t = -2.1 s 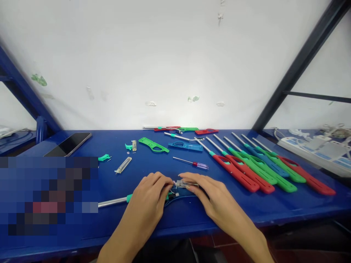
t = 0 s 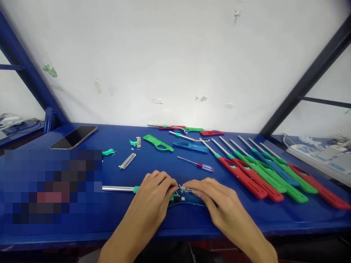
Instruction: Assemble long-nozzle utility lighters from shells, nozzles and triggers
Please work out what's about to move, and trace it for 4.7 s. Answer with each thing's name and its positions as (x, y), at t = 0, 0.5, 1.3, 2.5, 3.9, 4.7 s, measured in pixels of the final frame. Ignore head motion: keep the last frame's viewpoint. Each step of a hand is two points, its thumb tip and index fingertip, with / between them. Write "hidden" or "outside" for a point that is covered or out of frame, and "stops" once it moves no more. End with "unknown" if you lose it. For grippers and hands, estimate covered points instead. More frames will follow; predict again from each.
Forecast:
left hand: (172, 183)/(177, 191) (175, 186)/(178, 192) (174, 187)/(179, 194) (173, 185)/(178, 191) (169, 185)/(180, 182) (177, 191)/(183, 196)
right hand: (200, 190)/(182, 189) (199, 189)/(184, 189) (199, 189)/(184, 187) (195, 187)/(182, 188) (193, 186)/(188, 189) (193, 185)/(191, 193)

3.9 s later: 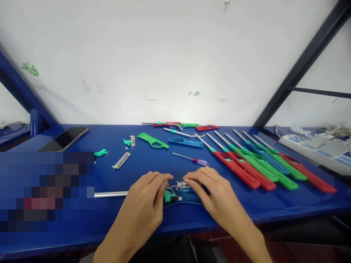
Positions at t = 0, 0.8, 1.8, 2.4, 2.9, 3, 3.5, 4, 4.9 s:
left hand: (165, 182)/(176, 179) (172, 188)/(179, 192) (172, 186)/(178, 191) (171, 187)/(179, 190) (170, 186)/(179, 188) (170, 185)/(178, 188) (167, 184)/(176, 192) (162, 189)/(176, 191) (176, 199)/(182, 190)
right hand: (189, 181)/(183, 185) (189, 181)/(187, 188) (192, 181)/(188, 187) (187, 189)/(185, 192) (194, 179)/(189, 186) (195, 180)/(190, 186) (192, 183)/(191, 189) (192, 182)/(189, 189) (191, 183)/(183, 186)

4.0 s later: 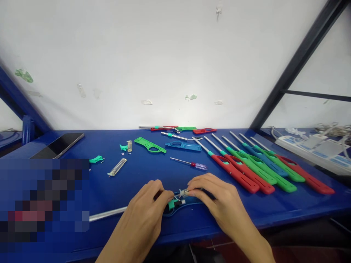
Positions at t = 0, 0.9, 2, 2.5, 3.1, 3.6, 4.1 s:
left hand: (160, 196)/(174, 198) (174, 207)/(180, 197) (176, 207)/(182, 197) (176, 206)/(180, 201) (175, 205)/(180, 193) (175, 205)/(180, 190) (175, 206)/(180, 193)
right hand: (191, 188)/(188, 196) (190, 189)/(181, 193) (191, 191)/(182, 194) (192, 191)/(183, 194) (191, 190)/(181, 191) (191, 189)/(181, 191) (192, 190)/(182, 194)

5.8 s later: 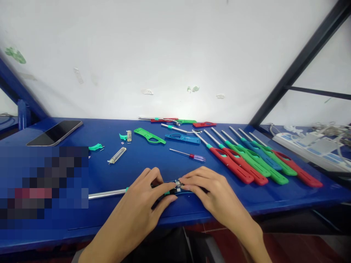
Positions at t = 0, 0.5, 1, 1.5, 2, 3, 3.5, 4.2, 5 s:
blue lighter body with metal nozzle: (166, 192) (167, 188) (168, 187) (166, 186) (154, 189) (150, 189) (148, 189) (136, 192) (144, 190)
green lighter shell half: (150, 136) (150, 136) (150, 136) (150, 136) (150, 136) (148, 138) (153, 130) (139, 169) (157, 161)
left hand: (172, 192)/(180, 189) (171, 192)/(179, 189) (171, 191)/(178, 188) (170, 195)/(177, 190) (162, 200)/(158, 183) (132, 191)/(140, 177) (130, 188)/(135, 178) (108, 191)/(105, 157) (118, 183)/(128, 179)
right hand: (186, 184)/(179, 187) (183, 186)/(178, 186) (182, 186)/(178, 186) (183, 186)/(180, 170) (187, 181)/(184, 164) (150, 153)/(148, 147) (160, 137)/(149, 123) (174, 157)/(154, 141) (186, 142)/(183, 139)

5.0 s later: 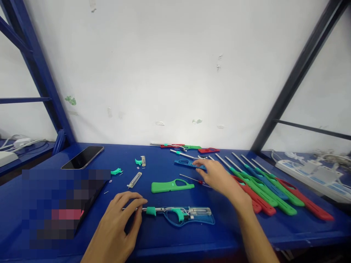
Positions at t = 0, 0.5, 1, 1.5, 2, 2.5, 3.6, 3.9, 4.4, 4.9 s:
blue lighter body with metal nozzle: (166, 212) (166, 212) (166, 211) (166, 209) (167, 210) (166, 210) (166, 209) (166, 213) (162, 216) (166, 226)
blue lighter shell half: (190, 164) (188, 165) (199, 165) (199, 194) (190, 211) (189, 213) (185, 209) (183, 213) (180, 216) (184, 223)
left hand: (142, 205)/(149, 202) (141, 205)/(148, 202) (142, 204)/(149, 195) (154, 209)/(161, 198) (156, 210)/(165, 198) (154, 212)/(169, 202) (155, 212)/(166, 203) (159, 213)/(168, 206) (158, 216)/(160, 209) (162, 225)/(168, 220)
right hand: (196, 167)/(192, 163) (192, 169)/(191, 162) (209, 163)/(205, 167) (202, 199)/(200, 188) (192, 215)/(189, 205) (191, 218)/(188, 208) (187, 217)/(182, 209) (187, 221)/(179, 210) (187, 221)/(182, 212) (195, 227)/(185, 219)

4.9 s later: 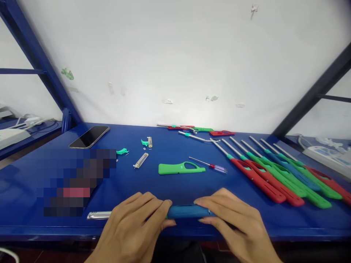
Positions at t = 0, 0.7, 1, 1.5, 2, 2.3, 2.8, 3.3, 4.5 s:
blue lighter body with metal nozzle: (172, 213) (178, 187) (165, 194) (162, 197) (187, 194) (180, 188) stops
blue lighter shell half: (193, 210) (198, 199) (187, 203) (187, 204) (212, 193) (202, 188) stops
purple-handled screwdriver: (212, 167) (212, 167) (212, 167) (212, 167) (212, 167) (212, 167) (213, 166) (224, 164) (264, 174)
left hand: (167, 211)/(174, 206) (165, 195)/(169, 181) (168, 186)/(172, 189) (168, 193)/(169, 195) (170, 204)/(175, 228) (122, 175)/(127, 170) (110, 170)/(109, 170) (117, 170)/(119, 172) (225, 180)/(234, 181)
right hand: (204, 214)/(194, 206) (198, 198)/(192, 196) (189, 206)/(181, 200) (186, 211)/(176, 201) (217, 203)/(208, 191) (218, 192)/(210, 180) (227, 174)/(222, 169) (242, 168)/(235, 164) (294, 164)/(273, 164)

